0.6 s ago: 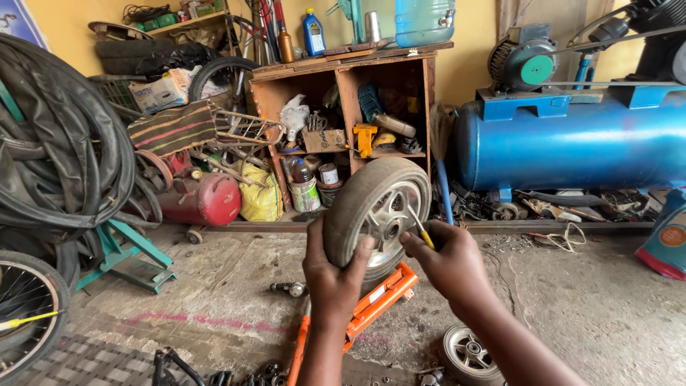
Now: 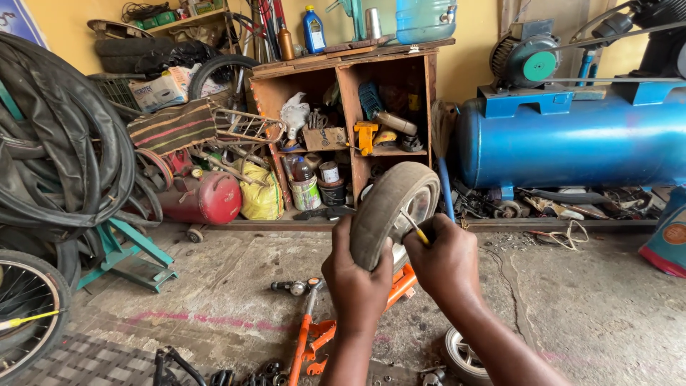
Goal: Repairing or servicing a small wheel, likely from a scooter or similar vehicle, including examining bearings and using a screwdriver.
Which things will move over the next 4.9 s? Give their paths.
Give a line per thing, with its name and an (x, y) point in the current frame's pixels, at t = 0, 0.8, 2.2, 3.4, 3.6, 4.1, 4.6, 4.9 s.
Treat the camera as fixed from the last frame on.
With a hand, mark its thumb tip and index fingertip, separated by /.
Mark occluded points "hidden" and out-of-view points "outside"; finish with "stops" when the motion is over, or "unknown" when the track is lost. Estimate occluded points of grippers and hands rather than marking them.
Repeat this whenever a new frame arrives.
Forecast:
small grey-tired wheel with silver spokes: (393, 218) (355, 219) (351, 220) (367, 218) (369, 223) (364, 229) (377, 241) (385, 246)
long screwdriver with green handle: (422, 237) (435, 302) (392, 242) (402, 238) (401, 242) (434, 259) (462, 235) (439, 221)
left hand: (387, 238)/(359, 212) (348, 233)/(319, 218) (339, 219)/(316, 210) (349, 219)/(330, 210) (351, 219)/(335, 211) (356, 220)/(337, 213) (361, 224)/(350, 209) (355, 230)/(346, 213)
right hand: (411, 235)/(420, 237) (400, 246)/(394, 244) (390, 241)/(392, 237) (389, 234)/(401, 239) (388, 240)/(399, 248) (398, 248)/(394, 238) (389, 255)/(407, 248) (428, 223)/(436, 231)

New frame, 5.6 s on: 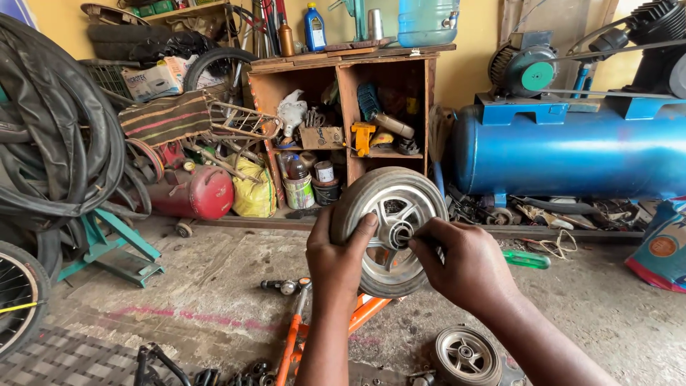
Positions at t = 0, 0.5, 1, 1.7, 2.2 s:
small grey-tired wheel with silver spokes: (390, 232) (390, 238) (373, 245) (391, 256) (372, 238)
long screwdriver with green handle: (482, 253) (470, 254) (436, 227) (465, 276) (480, 257)
left hand: (373, 216)/(358, 205) (372, 221)/(362, 211) (348, 236)/(337, 232) (367, 238)/(359, 233) (352, 236)/(333, 228)
right hand: (415, 246)/(421, 241) (391, 259)/(431, 237) (417, 230)/(436, 232) (424, 239)/(424, 247) (468, 226)/(467, 220)

